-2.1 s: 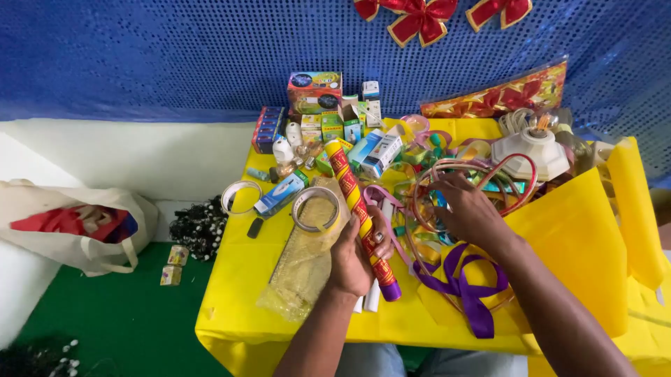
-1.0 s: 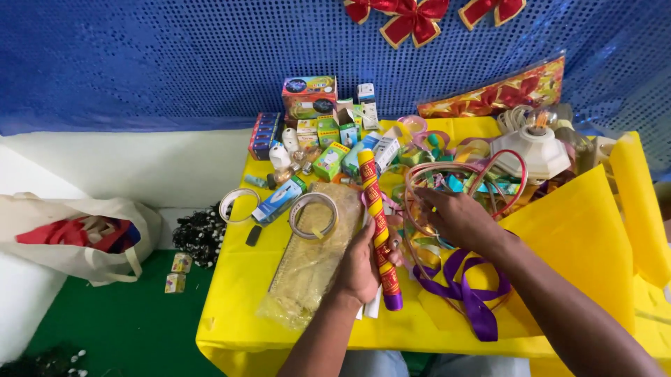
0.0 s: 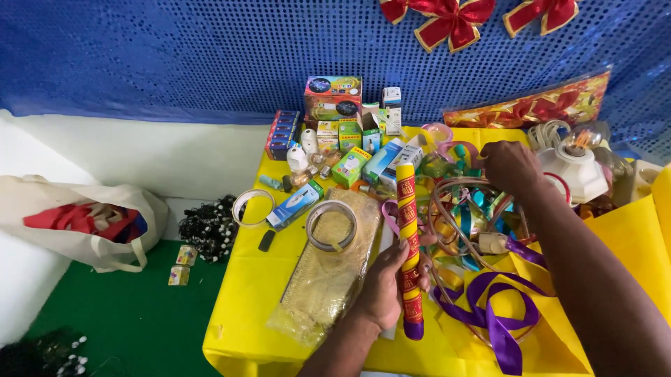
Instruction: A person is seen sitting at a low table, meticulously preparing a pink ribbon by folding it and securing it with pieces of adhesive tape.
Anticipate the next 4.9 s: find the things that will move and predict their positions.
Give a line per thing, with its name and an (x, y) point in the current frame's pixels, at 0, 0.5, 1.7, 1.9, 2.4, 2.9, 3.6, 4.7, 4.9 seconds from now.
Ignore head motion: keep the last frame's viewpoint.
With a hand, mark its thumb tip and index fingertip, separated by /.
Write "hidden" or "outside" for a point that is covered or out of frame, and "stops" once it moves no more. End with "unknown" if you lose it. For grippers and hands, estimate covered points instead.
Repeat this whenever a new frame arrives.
red and yellow decorated tube: (409, 251) (409, 251) (412, 248) (412, 249) (396, 238) (402, 241) (400, 225) (405, 221) (400, 224)
pink ribbon: (392, 215) (467, 139) (527, 235) (499, 226) (475, 274) (490, 262) (530, 228) (455, 227) (453, 230)
left hand: (406, 243)/(432, 239) (407, 244)/(432, 238) (416, 232)/(429, 239) (418, 237)/(434, 232) (430, 250)/(419, 243) (429, 249)/(422, 236) (426, 240)/(420, 225) (452, 231)/(422, 237) (447, 229)/(419, 232)
right hand: (488, 162)/(485, 159) (493, 140)/(499, 146) (610, 188)/(596, 195) (571, 222)/(557, 231) (517, 242)/(510, 248) (539, 229)/(523, 213) (633, 217)/(600, 149) (437, 267)/(438, 267) (451, 266)/(446, 267)

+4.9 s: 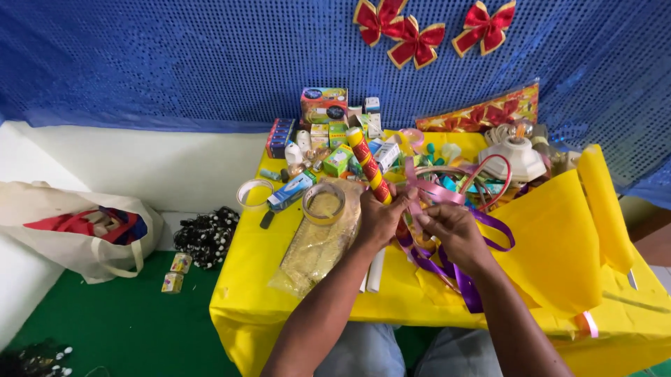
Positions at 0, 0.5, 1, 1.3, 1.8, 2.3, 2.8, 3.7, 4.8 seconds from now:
red and yellow decorated tube: (381, 191) (380, 188) (370, 185) (350, 180) (379, 184) (380, 217) (387, 224) (392, 218) (392, 218)
pink ribbon: (421, 192) (429, 191) (421, 194) (411, 193) (418, 205) (413, 211) (409, 217) stops
left hand: (417, 191)/(396, 196) (412, 191)/(393, 197) (403, 184)/(385, 190) (377, 178)/(361, 181) (396, 185)/(395, 185) (394, 209)/(391, 218) (399, 229)/(378, 198) (397, 227)/(406, 220) (404, 226)/(404, 224)
right hand: (421, 220)/(418, 222) (427, 228)/(422, 222) (439, 233)/(432, 226) (471, 231)/(466, 226) (460, 235)/(458, 221) (434, 250)/(423, 234) (416, 258)/(407, 247) (428, 243)/(432, 218) (426, 239)/(428, 223)

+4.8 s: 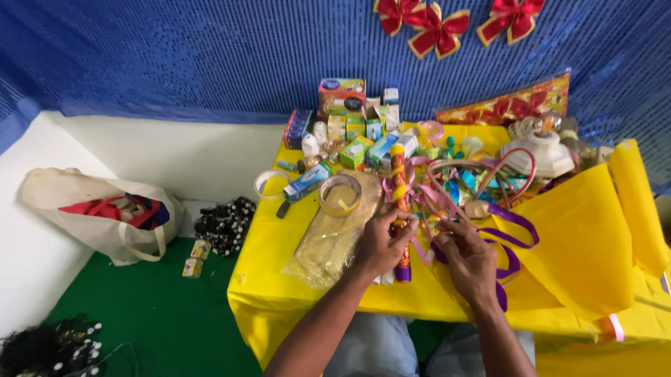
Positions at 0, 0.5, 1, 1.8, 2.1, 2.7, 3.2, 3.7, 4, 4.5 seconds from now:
red and yellow decorated tube: (401, 212) (401, 212) (413, 226) (414, 225) (411, 225) (389, 223) (411, 224) (404, 239) stops
yellow tape roll: (340, 195) (340, 195) (340, 195) (340, 195) (340, 195) (340, 195) (340, 195) (340, 195) (338, 195) (269, 230)
left hand: (416, 224)/(416, 223) (417, 231)/(421, 228) (425, 234)/(423, 239) (429, 243)/(428, 240) (427, 243)/(424, 241) (403, 231)/(412, 218) (428, 252)/(422, 226) (381, 220)/(374, 207) (359, 218)/(354, 205) (289, 248)/(286, 241)
right hand: (439, 238)/(442, 221) (437, 242)/(436, 234) (429, 248)/(436, 224) (434, 251)/(435, 233) (435, 251)/(437, 232) (449, 246)/(454, 232) (448, 245)/(450, 235) stops

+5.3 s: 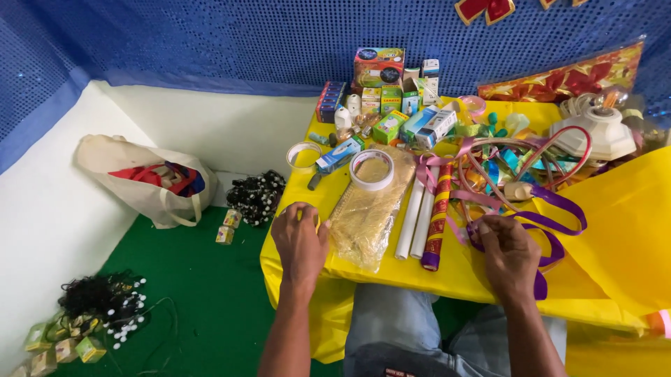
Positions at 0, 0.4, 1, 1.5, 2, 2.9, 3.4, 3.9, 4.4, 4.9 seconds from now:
white tape roll: (371, 170) (372, 169) (456, 187) (477, 207) (480, 207) (462, 219) (475, 213) (471, 223) (489, 223) (502, 223)
left hand: (326, 224)/(319, 216) (383, 192)/(378, 175) (432, 205)/(435, 194) (447, 225)/(453, 219) (456, 227)/(456, 215) (458, 250)/(459, 186) (469, 216)/(473, 186) (461, 206)/(467, 195) (467, 203)/(475, 190) (479, 218)/(481, 203)
right hand: (484, 228)/(484, 218) (481, 228)/(481, 220) (473, 233)/(469, 230) (492, 228)/(487, 214) (468, 241)/(474, 230) (450, 249)/(475, 202) (464, 247)/(467, 221) (464, 260)/(472, 249) (506, 250)/(481, 225) (501, 244)/(495, 235)

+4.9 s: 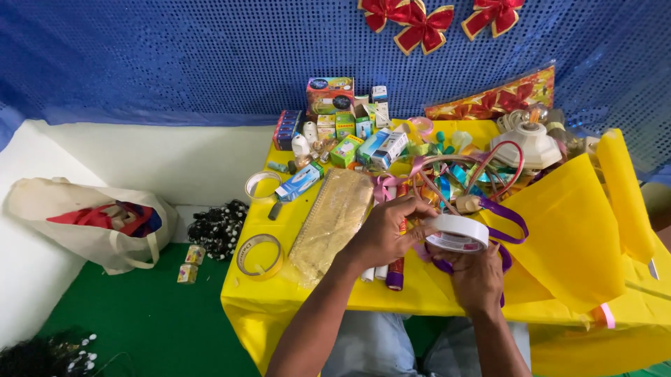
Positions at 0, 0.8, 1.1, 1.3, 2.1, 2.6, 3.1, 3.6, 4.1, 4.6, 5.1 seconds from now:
white tape roll: (456, 234) (457, 241) (457, 247) (458, 250) (461, 250) (463, 251) (449, 232) (422, 220) (419, 222) stops
yellow fabric sheet: (570, 230) (570, 230) (570, 230) (570, 230) (570, 230) (570, 230) (570, 230) (570, 230) (585, 226) (576, 199) (558, 205)
left hand: (433, 232)/(434, 217) (444, 235)/(450, 223) (442, 234)/(447, 234) (444, 234)/(446, 236) (450, 230)/(452, 236) (457, 251)/(458, 230) (442, 229)/(444, 217) (415, 222)/(414, 209) (413, 224)/(409, 207) stops
right hand: (460, 251)/(454, 244) (464, 241)/(466, 231) (460, 247)/(465, 234) (499, 236)/(464, 245) (498, 230)/(458, 242) (498, 230)/(464, 250) (477, 234)/(448, 238) (500, 245)/(492, 237) (571, 274)/(605, 249) (634, 213)/(651, 206) (591, 233)/(598, 212)

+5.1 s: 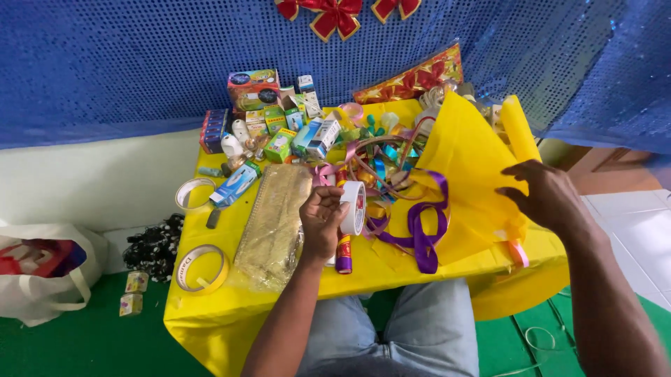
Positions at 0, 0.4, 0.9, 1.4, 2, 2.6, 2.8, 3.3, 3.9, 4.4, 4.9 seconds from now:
white tape roll: (353, 207) (349, 207) (343, 207) (344, 209) (346, 209) (345, 210) (345, 212) (350, 211) (343, 205) (321, 202) (326, 205)
yellow fabric sheet: (477, 173) (478, 180) (465, 178) (462, 166) (466, 165) (403, 159) (421, 155) (431, 166) (422, 169) (442, 163) (482, 158)
left hand: (347, 210)/(342, 195) (337, 208)/(334, 192) (330, 207)/(325, 190) (333, 208)/(327, 191) (331, 207)/(327, 189) (332, 202)/(327, 190) (332, 202)/(328, 190) (336, 203)/(331, 191) (330, 204)/(324, 184) (298, 200)/(295, 183) (304, 207)/(304, 185)
right hand: (505, 194)/(509, 174) (482, 260)/(484, 221) (479, 227)/(472, 216) (487, 201)/(482, 189) (503, 192)/(497, 184) (396, 211)/(396, 214) (445, 188)/(439, 194) (439, 197)/(432, 196) (409, 221)/(418, 198) (459, 188)/(460, 188) (511, 205)/(560, 181)

